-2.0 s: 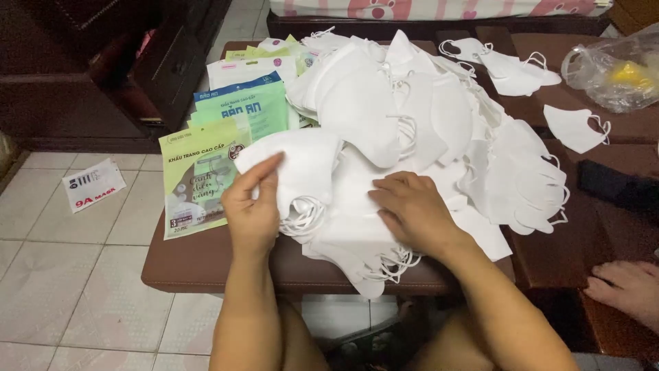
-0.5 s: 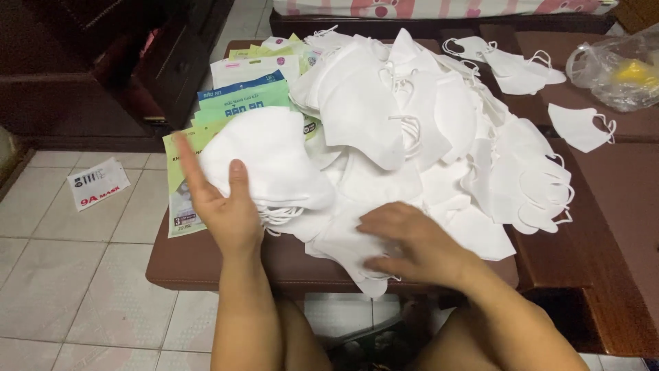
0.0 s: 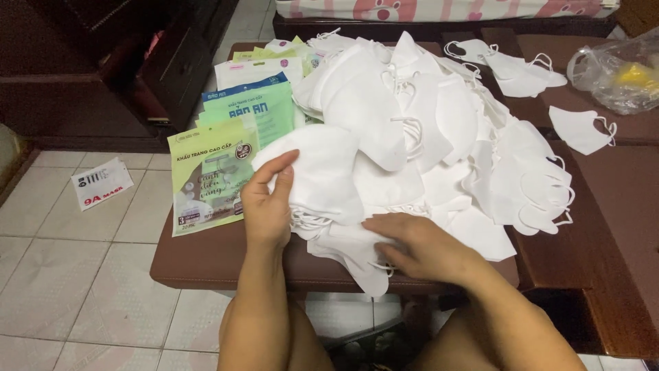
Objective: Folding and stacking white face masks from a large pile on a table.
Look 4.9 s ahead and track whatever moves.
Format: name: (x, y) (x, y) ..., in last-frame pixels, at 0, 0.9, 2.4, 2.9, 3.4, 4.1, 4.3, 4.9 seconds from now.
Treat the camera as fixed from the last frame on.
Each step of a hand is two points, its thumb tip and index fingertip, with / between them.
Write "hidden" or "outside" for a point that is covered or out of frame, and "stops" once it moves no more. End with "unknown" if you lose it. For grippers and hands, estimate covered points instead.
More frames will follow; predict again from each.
stack of white face masks: (311, 177) (365, 182) (277, 157) (271, 156) (283, 160) (290, 161) (286, 161) (283, 159)
white face mask: (355, 242) (390, 182) hidden hidden hidden hidden hidden hidden
small bunch of white masks: (529, 180) (529, 180) (540, 121) (396, 81) (384, 103) (384, 103) (384, 103) hidden
large bunch of white masks: hidden hidden (496, 163) (496, 163) (496, 163) (491, 148) (519, 83) (379, 84)
left hand: (290, 170)/(293, 153) (362, 190)/(352, 163) (243, 154)/(245, 149) (234, 154)/(238, 147) (249, 155)/(252, 150) (261, 159)/(264, 153) (256, 157)/(260, 151) (249, 158)/(253, 151)
right hand: (382, 248)/(361, 228) (387, 192)/(384, 194) (535, 90)/(562, 72) (358, 92)/(382, 59) (540, 114)/(579, 125) (476, 126)/(508, 114) (508, 77)/(552, 59) (380, 96)/(426, 62)

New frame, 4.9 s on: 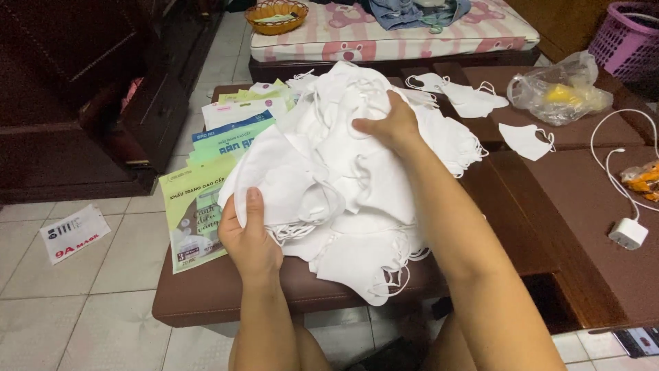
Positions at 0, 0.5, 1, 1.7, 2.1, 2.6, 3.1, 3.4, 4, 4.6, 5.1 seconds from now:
stack of white face masks: (281, 183) (293, 186) (303, 193) (358, 212) (358, 215) (297, 193) (297, 190) (299, 190) (315, 197) (349, 213) (358, 215)
white face mask: hidden hidden (390, 189) (373, 224) (368, 218) hidden hidden hidden hidden hidden hidden
white face mask: (352, 264) (352, 264) (352, 264) (352, 264) (352, 264) (352, 264) (356, 266) (410, 254) (423, 293) (390, 215) (375, 209)
left hand: (251, 185)/(253, 179) (270, 182)/(273, 178) (282, 187)/(275, 177) (338, 203)/(319, 166) (332, 189)/(353, 189) (259, 183)/(265, 186) (256, 183)/(261, 186) (260, 184)/(264, 186) (281, 185)/(285, 186) (339, 199)/(341, 200) (344, 201)/(341, 199)
right hand: (356, 123)/(392, 93) (424, 100)/(429, 93) (419, 184)/(415, 178) (386, 199)/(389, 190) (381, 192)/(383, 186) (366, 260)/(358, 225) (370, 243)/(353, 226) (401, 219)/(390, 203) (403, 281)/(401, 263) (420, 197)/(417, 193) (410, 196)/(414, 198)

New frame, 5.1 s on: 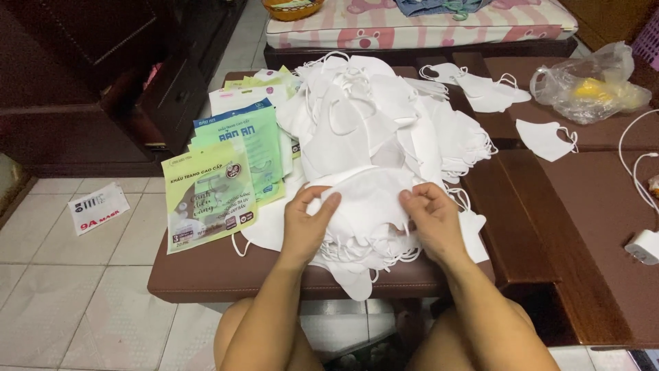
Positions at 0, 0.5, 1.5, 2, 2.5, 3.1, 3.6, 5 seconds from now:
stack of white face masks: (350, 211) (347, 188) (358, 193) (353, 206) (359, 218) (365, 223) (346, 208) (270, 165)
white face mask: (472, 235) (452, 236) (466, 181) (369, 187) (379, 203) (385, 211) (410, 175) hidden
white face mask: hidden hidden hidden hidden hidden hidden (407, 259) (359, 334)
left hand: (336, 196)/(335, 194) (306, 189)/(303, 180) (328, 199)/(330, 185) (341, 198)/(342, 194) (359, 207)/(362, 204) (364, 210)/(366, 208) (347, 197)/(351, 193) (251, 181)/(243, 171)
right hand: (408, 194)/(412, 197) (444, 215)/(453, 191) (472, 181)/(469, 174) (399, 203)/(408, 211) (391, 208)/(408, 185) (394, 212)/(403, 199) (433, 175)/(435, 179) (353, 216)/(355, 204)

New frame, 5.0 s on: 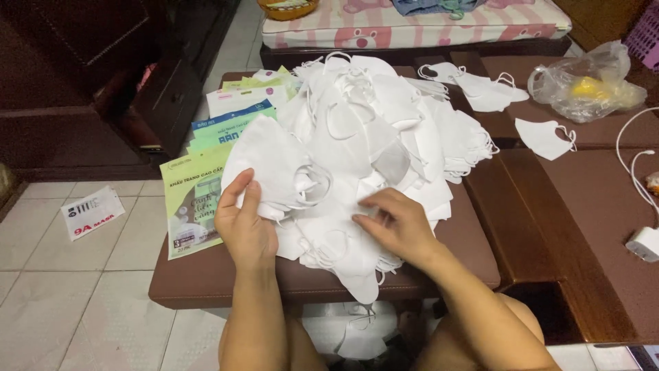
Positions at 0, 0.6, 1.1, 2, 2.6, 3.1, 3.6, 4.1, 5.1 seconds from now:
stack of white face masks: (273, 167) (259, 165) (327, 195) (311, 185) (307, 184) (307, 183) (300, 188) (299, 176) (377, 213)
white face mask: (335, 211) (339, 206) (367, 219) hidden hidden hidden hidden hidden hidden
white face mask: hidden hidden hidden hidden (361, 215) (357, 213) (377, 208) (444, 195) (444, 206)
left hand: (254, 184)/(245, 173) (244, 184)/(236, 174) (315, 191)/(327, 186) (292, 186)/(263, 155) (287, 187)/(288, 174) (287, 189)/(287, 177) (281, 189)/(282, 177) (284, 192)/(284, 179) (359, 201)/(369, 191)
right hand: (357, 218)/(359, 205) (357, 197)/(358, 182) (397, 201)/(405, 195) (360, 210)/(366, 190) (360, 207)/(364, 199) (359, 205)/(355, 204) (413, 188)/(411, 184) (482, 179)/(486, 174) (441, 199)/(455, 173)

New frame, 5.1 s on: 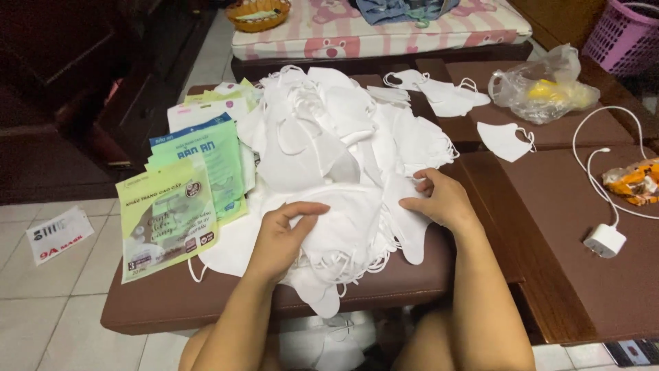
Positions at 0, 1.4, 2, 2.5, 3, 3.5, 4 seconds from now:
stack of white face masks: (335, 227) (331, 241) (340, 243) (339, 243) (338, 244) (320, 233) (319, 237)
white face mask: (408, 214) (361, 255) (345, 249) hidden hidden hidden hidden
white face mask: hidden hidden (403, 200) (423, 225) (345, 242) hidden hidden
white face mask: hidden hidden (346, 168) (346, 168) (346, 168) (381, 160) (374, 245)
left hand: (316, 216)/(326, 206) (337, 230)/(338, 225) (323, 218)/(326, 220) (323, 217)/(326, 220) (330, 220)/(328, 222) (303, 214)/(301, 215) (317, 211)/(317, 215)
right hand: (403, 208)/(417, 181) (362, 232)/(365, 221) (402, 204)/(419, 170) (429, 198)/(436, 187) (365, 216)/(369, 207) (398, 184)/(405, 165) (377, 218)/(385, 198)

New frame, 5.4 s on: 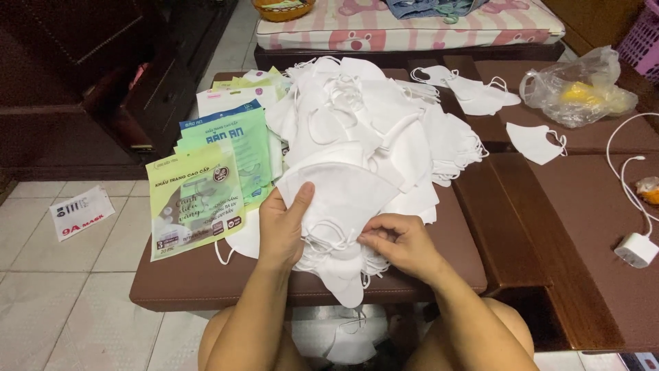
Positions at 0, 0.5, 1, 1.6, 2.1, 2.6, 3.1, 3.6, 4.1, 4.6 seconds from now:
stack of white face masks: (335, 201) (284, 178) (305, 187) (314, 199) (326, 206) (334, 217) (266, 187) (259, 187) (272, 185) (333, 207)
white face mask: hidden hidden (404, 152) (409, 154) (459, 187) (365, 257) (271, 192) (259, 193) hidden hidden
white face mask: hidden hidden hidden hidden hidden hidden hidden (344, 168) (421, 164) (343, 212)
left hand: (310, 179)/(308, 178) (253, 171)/(246, 164) (276, 177)/(274, 165) (280, 188)/(287, 174) (297, 186)/(302, 178) (377, 241)/(369, 216) (236, 169)/(236, 172) (224, 168)/(226, 168) (250, 175)/(250, 169) (324, 192)/(316, 189)
right hand: (361, 239)/(361, 233) (351, 365)/(340, 362) (386, 245)/(381, 251) (392, 187)/(407, 164) (500, 162)/(505, 159) (364, 215)/(368, 207) (392, 191)/(395, 184) (355, 183)/(338, 171) (462, 168)/(459, 154) (385, 196)/(378, 194)

